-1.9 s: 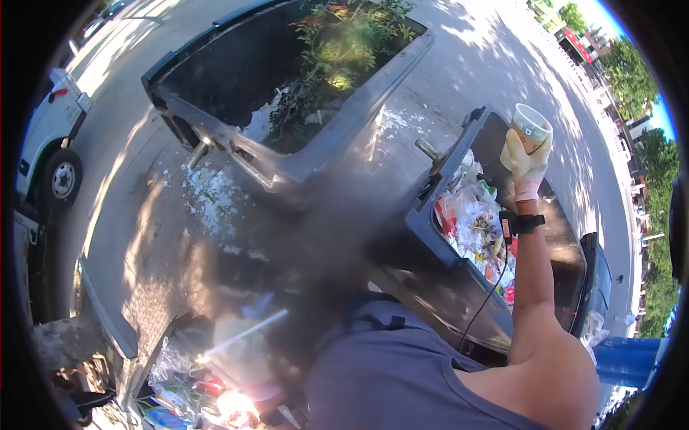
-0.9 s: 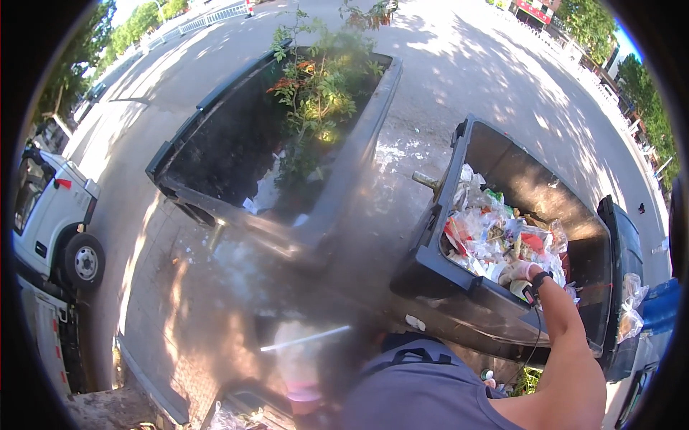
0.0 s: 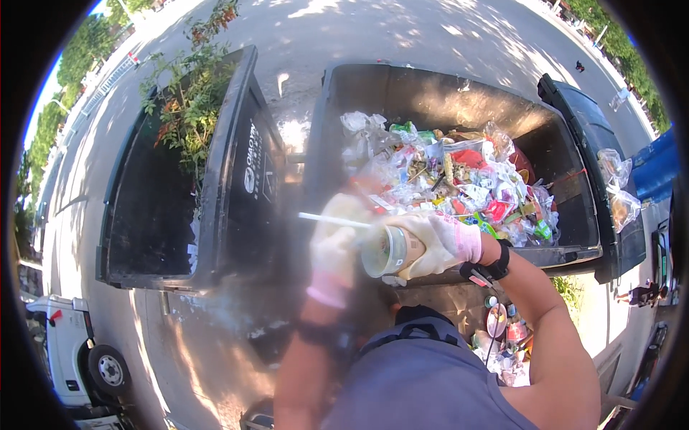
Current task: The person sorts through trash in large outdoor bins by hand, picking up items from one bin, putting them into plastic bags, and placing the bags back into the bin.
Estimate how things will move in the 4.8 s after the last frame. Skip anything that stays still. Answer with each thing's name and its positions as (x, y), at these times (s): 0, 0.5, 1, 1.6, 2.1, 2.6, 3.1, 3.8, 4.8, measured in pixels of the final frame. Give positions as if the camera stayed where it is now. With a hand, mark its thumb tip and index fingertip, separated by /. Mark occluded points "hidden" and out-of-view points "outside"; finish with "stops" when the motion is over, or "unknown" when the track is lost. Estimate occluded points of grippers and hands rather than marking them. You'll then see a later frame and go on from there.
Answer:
paper drink cup: (392, 249) (437, 204) (414, 215) (420, 204) (419, 206) (416, 213) (408, 211) (300, 371) hidden
white drinking straw: (335, 220) hidden hidden (430, 195) (430, 195) (430, 195) (430, 195) hidden hidden
left hand: (351, 232)/(348, 200) (348, 215)/(335, 171) (389, 216)/(384, 189) (423, 208)/(400, 179) (423, 212)/(400, 183) (422, 219)/(396, 186) (408, 211)/(388, 187) (286, 393)/(276, 389) (516, 401)/(529, 398)
right hand: (411, 274)/(384, 233) (438, 227)/(426, 195) (427, 238)/(419, 194) (424, 229)/(414, 185) (428, 234)/(413, 187) (422, 237)/(407, 192) (415, 235)/(395, 196) (357, 234)/(342, 212) (303, 224)/(294, 209)

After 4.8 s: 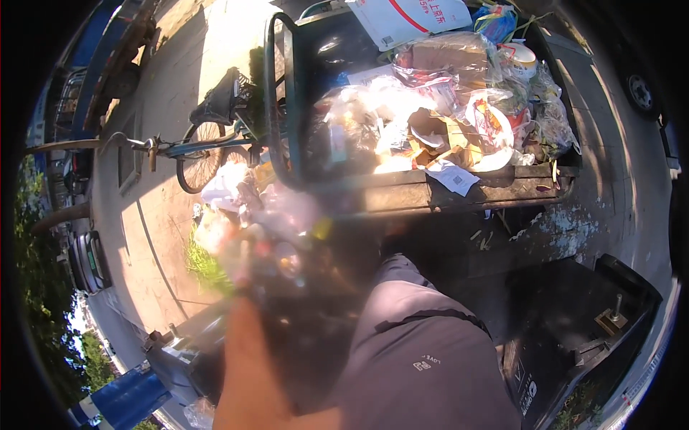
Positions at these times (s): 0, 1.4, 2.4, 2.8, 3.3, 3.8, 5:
brown and blue paper bag: (441, 140) (451, 154) (506, 166) (539, 253) outside outside outside
white printed receipt: (452, 176) hidden (480, 200) (472, 293) (491, 400) hidden hidden
left hand: (249, 244)/(230, 242) (432, 140)/(425, 145) (479, 130)/(479, 134) (549, 193)/(550, 209) (537, 418)/(529, 421) outside/(498, 426) outside
right hand: (503, 406)/(507, 410) (475, 165)/(492, 159) (563, 202)/(553, 194) (580, 333)/(582, 300) outside outside outside

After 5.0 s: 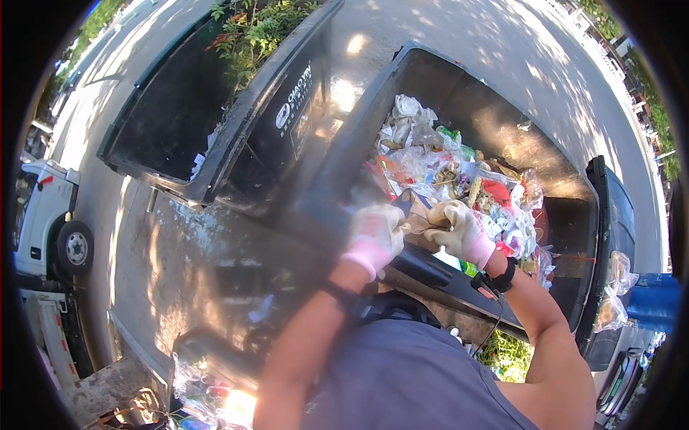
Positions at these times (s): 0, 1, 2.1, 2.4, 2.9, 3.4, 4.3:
brown and blue paper bag: (418, 216) (431, 202) (469, 196) (480, 194) (493, 215) (516, 235) (537, 237)
white paper napkin: hidden hidden hidden hidden hidden (447, 217) (470, 236)
left hand: (403, 227)/(398, 223) (377, 203)/(364, 179) (372, 207)/(374, 193) (388, 198)/(386, 173) (399, 212)/(400, 206) (432, 219)/(442, 213) (434, 210)/(437, 206)
right hand: (433, 233)/(435, 223) (474, 212)/(469, 210) (514, 213)/(512, 217) (537, 228)/(535, 217) (547, 263)/(540, 254) (548, 290)/(549, 280) (561, 291)/(564, 282)

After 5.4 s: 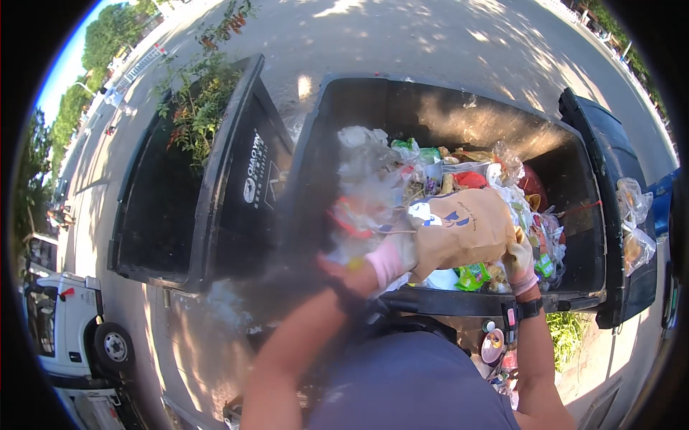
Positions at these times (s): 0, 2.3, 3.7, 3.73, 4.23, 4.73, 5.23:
brown and blue paper bag: (458, 229) (402, 228) (558, 215) (566, 219) (561, 241) (545, 228) (510, 208)
white printed receipt: hidden hidden (466, 306) (474, 315) (482, 350) (473, 339) (432, 304)
left hand: (441, 241)/(447, 229) (443, 226)/(444, 215) (388, 240)/(373, 200) (392, 242)/(379, 202) (413, 231)/(410, 195) (399, 212)/(387, 185) (451, 291)/(456, 234)
right hand: (509, 239)/(501, 227) (464, 225)/(457, 224) (539, 236)/(545, 223) (538, 238)/(544, 225) (535, 247)/(539, 233) (531, 242)/(535, 227) (524, 252)/(527, 234)

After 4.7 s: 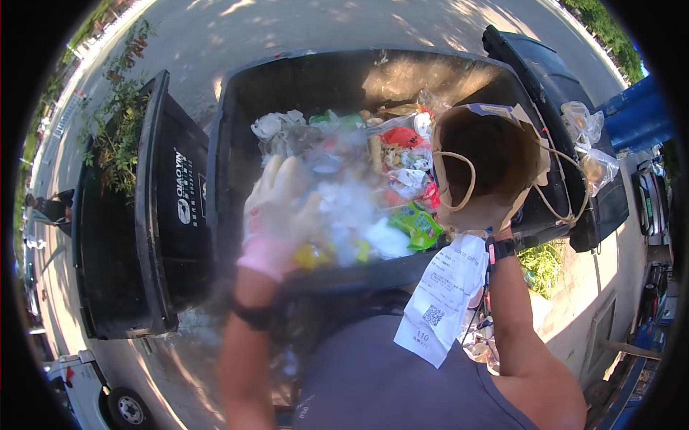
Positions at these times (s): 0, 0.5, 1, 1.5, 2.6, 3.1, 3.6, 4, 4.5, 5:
brown and blue paper bag: (488, 168) (444, 156) (407, 184) (423, 208) (484, 348) (488, 345) hidden hidden hidden hidden
white printed receipt: (441, 300) (387, 276) (409, 298) (251, 224) hidden hidden hidden hidden hidden hidden
left hand: (313, 196)/(294, 171) (389, 266)/(376, 203) (356, 287)/(360, 260) (280, 251)/(295, 242) (303, 275)/(298, 259) (298, 277)/(294, 264) (308, 279)/(303, 262) (304, 306)/(293, 285) (264, 406)/(260, 406) (330, 429)/outside
right hand: (475, 185)/(476, 169) (471, 198)/(470, 178) (450, 229)/(453, 209) (452, 269)/(465, 246) (476, 382)/(474, 379) (465, 342)/(460, 340) (442, 315)/(445, 308) (409, 321)/(410, 306) (296, 346)/(283, 332) (251, 288)/(228, 271)

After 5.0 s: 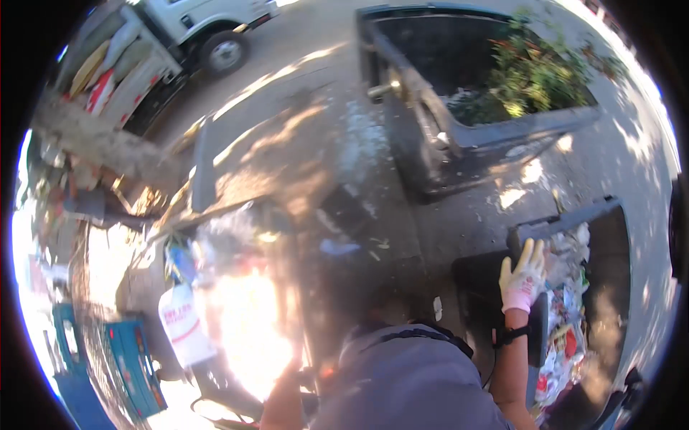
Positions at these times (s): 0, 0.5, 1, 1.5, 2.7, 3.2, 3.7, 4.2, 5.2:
translucent plastic bag with pink packet: (250, 296) (250, 296) (245, 312) (239, 328) (210, 322) (197, 327) (193, 335) (171, 370) (209, 411)
left hand: (309, 321)/(298, 314) (316, 371)/(295, 372) (279, 326)/(281, 326) (288, 333)/(280, 325) (232, 352)/(233, 352) (221, 362)/(221, 360) (224, 370)/(226, 372) (212, 401)/(219, 404) (236, 418)/(225, 425)
right hand: (515, 258)/(535, 239) (523, 251)/(542, 231) (474, 248)/(487, 226) (270, 316)/(275, 311) (251, 284)/(250, 279) (255, 297)/(256, 290) (252, 313)/(253, 302) (212, 355)/(215, 350) (245, 379)/(242, 377)

